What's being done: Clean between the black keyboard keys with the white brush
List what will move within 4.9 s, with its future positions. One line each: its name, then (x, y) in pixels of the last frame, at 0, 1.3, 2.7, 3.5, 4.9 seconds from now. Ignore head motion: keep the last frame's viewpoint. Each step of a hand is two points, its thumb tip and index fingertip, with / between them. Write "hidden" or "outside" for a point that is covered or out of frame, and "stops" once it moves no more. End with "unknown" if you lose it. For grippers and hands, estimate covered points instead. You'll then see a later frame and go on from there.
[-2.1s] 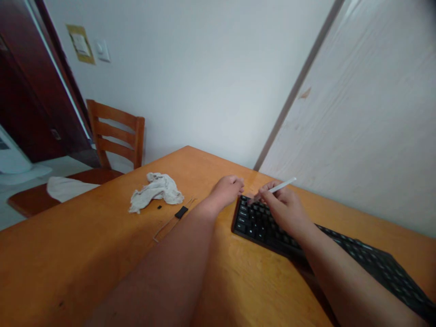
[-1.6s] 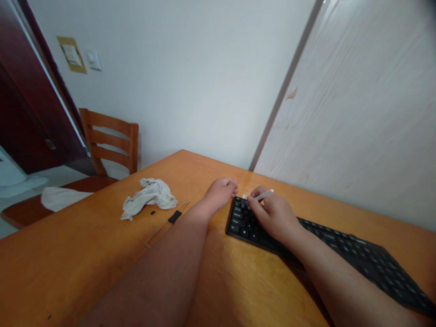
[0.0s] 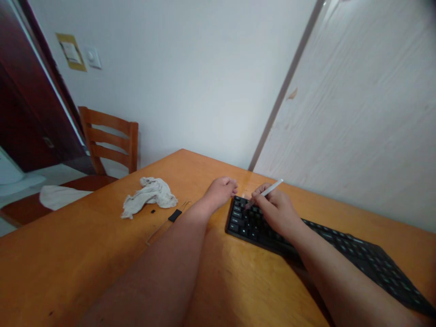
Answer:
white cleaning brush: (264, 193) (285, 178) (297, 175) (268, 195) (269, 193)
left hand: (237, 182)/(237, 189) (268, 185)/(266, 200) (251, 175)/(249, 187) (237, 179)/(236, 187) (238, 180)/(237, 189)
right hand: (254, 193)/(254, 201) (277, 173)/(272, 182) (285, 170)/(284, 177) (259, 199)/(260, 204) (259, 199)/(259, 203)

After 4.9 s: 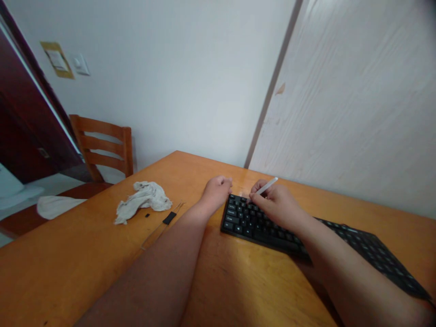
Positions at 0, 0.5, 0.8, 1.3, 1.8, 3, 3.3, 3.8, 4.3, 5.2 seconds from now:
white cleaning brush: (262, 190) (273, 180) (277, 177) (279, 177) (265, 196) (269, 194) (269, 197) (269, 198) (266, 194) (264, 194)
left hand: (232, 179)/(232, 187) (244, 177)/(246, 186) (262, 187)/(259, 201) (241, 177)/(240, 188) (232, 176)/(233, 187) stops
right hand: (253, 196)/(253, 200) (258, 182)/(260, 188) (262, 176)/(263, 186) (264, 180)/(267, 185) (259, 202)/(258, 203) (261, 202)/(260, 204) (261, 207)/(259, 209) (264, 209)/(261, 212) (258, 202)/(256, 203) (253, 201)/(254, 204)

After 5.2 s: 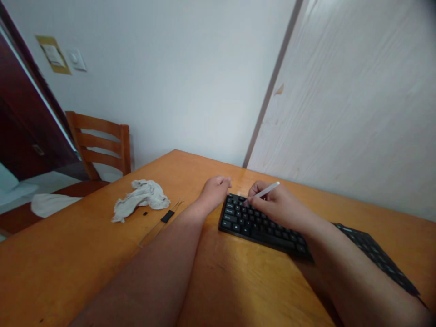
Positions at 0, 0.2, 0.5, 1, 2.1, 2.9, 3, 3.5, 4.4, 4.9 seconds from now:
white cleaning brush: (262, 193) (255, 198) (259, 202) (258, 207) (254, 211) (260, 197) (269, 189) (271, 179) (263, 193) (263, 194)
right hand: (251, 200)/(251, 203) (247, 204)/(248, 207) (252, 212)/(250, 215) (252, 217)/(249, 219) (247, 223)/(244, 224) (245, 206)/(247, 207) (251, 196)/(253, 197) (256, 187)/(259, 188) (256, 196)/(255, 200) (255, 197)/(255, 200)

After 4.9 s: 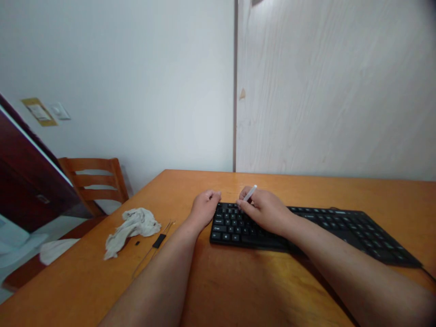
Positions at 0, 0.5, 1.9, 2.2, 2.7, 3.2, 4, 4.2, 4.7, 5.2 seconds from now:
white cleaning brush: (247, 197) (248, 198) (251, 201) (248, 205) (249, 207) (244, 206) (248, 200) (242, 207) (242, 214) (244, 210)
right hand: (241, 202)/(242, 205) (242, 203)/(242, 207) (245, 211)/(248, 219) (245, 214)/(246, 218) (244, 218)/(247, 226) (237, 211)/(239, 214) (237, 211)/(239, 216) (233, 212)/(235, 214) (235, 223)/(236, 225) (237, 221)/(239, 225)

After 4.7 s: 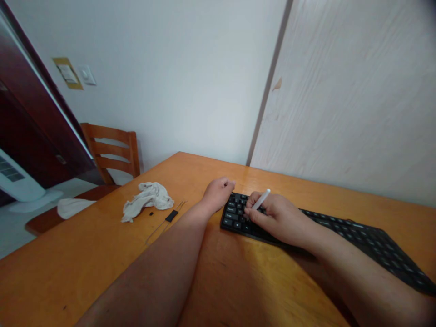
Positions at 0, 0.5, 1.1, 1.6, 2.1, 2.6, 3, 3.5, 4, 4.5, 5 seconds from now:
white cleaning brush: (258, 205) (262, 202) (283, 178) (287, 172) (306, 167) (276, 183) (268, 189) (270, 188) (265, 196) (265, 202) (269, 206)
left hand: (235, 182)/(232, 192) (235, 182)/(232, 192) (247, 174)/(245, 185) (273, 186)/(271, 200) (255, 177)/(253, 189) (236, 177)/(232, 186) (236, 180)/(232, 190) stops
right hand: (249, 213)/(250, 215) (253, 211)/(253, 215) (268, 179)/(267, 187) (278, 169)/(272, 182) (292, 162)/(293, 171) (265, 186)/(264, 189) (259, 193)/(258, 196) (261, 193)/(259, 197) (261, 202)/(260, 205) (262, 209)/(263, 216) (266, 214)/(266, 223)

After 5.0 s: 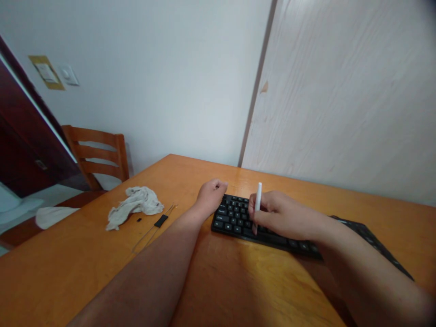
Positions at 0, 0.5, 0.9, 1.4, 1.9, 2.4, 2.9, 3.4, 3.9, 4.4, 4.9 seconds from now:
white cleaning brush: (258, 207) (252, 205) (255, 201) (255, 201) (249, 205) (259, 193) (273, 175) (276, 173) (284, 171) (267, 185) (262, 190)
left hand: (227, 183)/(224, 193) (227, 183)/(225, 193) (227, 184)/(225, 192) (228, 184)/(225, 193) (227, 184)/(224, 192) (228, 180)/(226, 189) (260, 181)/(262, 198) (266, 185)/(260, 203) (241, 178)/(238, 190) (228, 180)/(224, 191) (228, 183)/(226, 192)
right hand: (255, 215)/(255, 223) (250, 213)/(248, 219) (250, 211)/(248, 219) (251, 211)/(249, 220) (248, 215)/(247, 222) (251, 200)/(251, 208) (262, 173)/(263, 185) (268, 168)/(269, 182) (273, 169)/(272, 177) (258, 191)/(258, 193) (254, 194)/(256, 198)

